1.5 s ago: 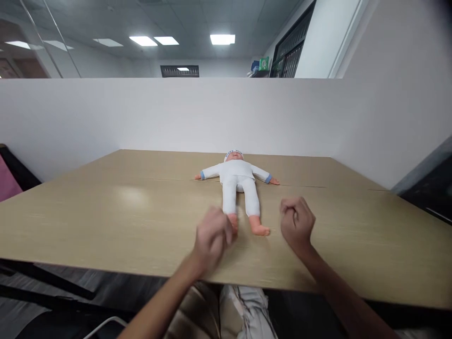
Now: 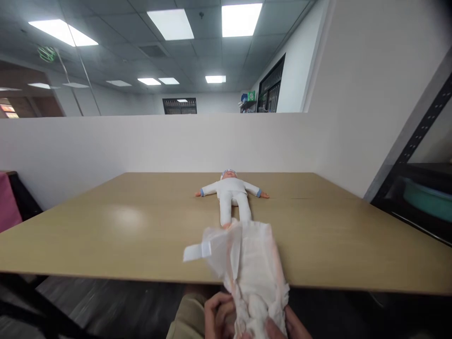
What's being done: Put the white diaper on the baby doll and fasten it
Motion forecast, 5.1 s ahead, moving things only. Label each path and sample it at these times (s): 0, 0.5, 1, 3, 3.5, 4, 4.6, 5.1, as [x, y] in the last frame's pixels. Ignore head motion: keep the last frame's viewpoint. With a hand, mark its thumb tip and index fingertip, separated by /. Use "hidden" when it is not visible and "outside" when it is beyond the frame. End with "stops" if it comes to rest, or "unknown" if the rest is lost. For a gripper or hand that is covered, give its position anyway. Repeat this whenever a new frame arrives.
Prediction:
baby doll in white outfit: [232, 195] [232, 195] [232, 195] [218, 179] [218, 179] [228, 188] stops
white diaper: hidden hidden [236, 283] hidden [231, 221] stops

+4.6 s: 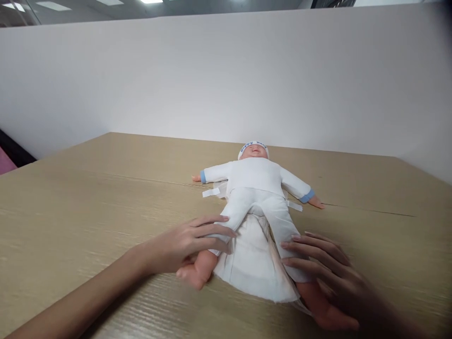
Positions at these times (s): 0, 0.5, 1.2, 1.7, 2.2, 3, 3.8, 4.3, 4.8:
baby doll in white outfit: [254, 194] [255, 193] [257, 210] stops
white diaper: [251, 245] [251, 245] [252, 240] [260, 222] [254, 197] [257, 221] [256, 225] stops
left hand: [207, 263]/[233, 254] [207, 260]/[235, 258] [220, 262]/[238, 248] [245, 216]/[239, 222] [244, 166]/[242, 178] [247, 185]/[246, 180] [296, 226]/[285, 203] [291, 239]/[294, 190] [221, 211]/[219, 197]
right hand: [309, 284]/[287, 265] [314, 284]/[285, 266] [302, 279]/[273, 254] [297, 224]/[292, 238] [270, 171]/[265, 182] [305, 223]/[307, 222] [313, 209]/[317, 224] [286, 218]/[276, 203] [297, 242]/[288, 210]

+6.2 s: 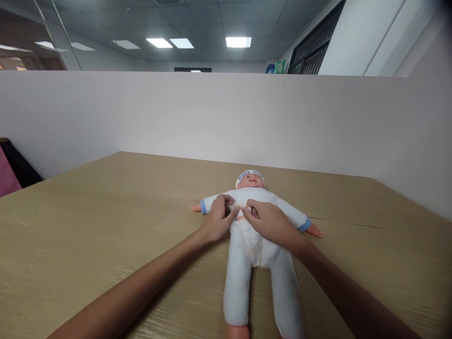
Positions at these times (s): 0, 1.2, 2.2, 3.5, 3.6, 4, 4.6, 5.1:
left hand: [239, 206]/[235, 205] [253, 281]/[243, 290] [251, 257]/[248, 261] [253, 257]/[251, 250] [253, 254]/[249, 247] [252, 254]/[247, 253] [247, 240]/[237, 253] [228, 232]/[231, 225]
right hand: [245, 208]/[256, 219] [269, 294]/[267, 298] [264, 288]/[259, 264] [269, 275]/[268, 270] [269, 268]/[272, 266] [276, 263]/[278, 261] [272, 259]/[275, 264] [292, 251]/[291, 240]

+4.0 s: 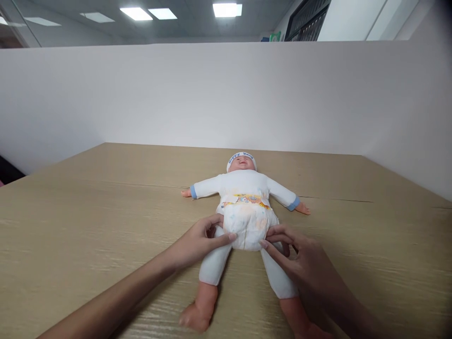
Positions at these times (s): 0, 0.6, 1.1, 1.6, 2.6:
left hand: [238, 236]/[235, 234] [234, 223]/[225, 236] [215, 216]/[219, 209] [224, 224]/[235, 200] [212, 192]/[203, 189]
right hand: [263, 242]/[265, 240] [259, 239]/[262, 242] [279, 229]/[278, 219] [276, 221]/[264, 202] [266, 194]/[266, 193]

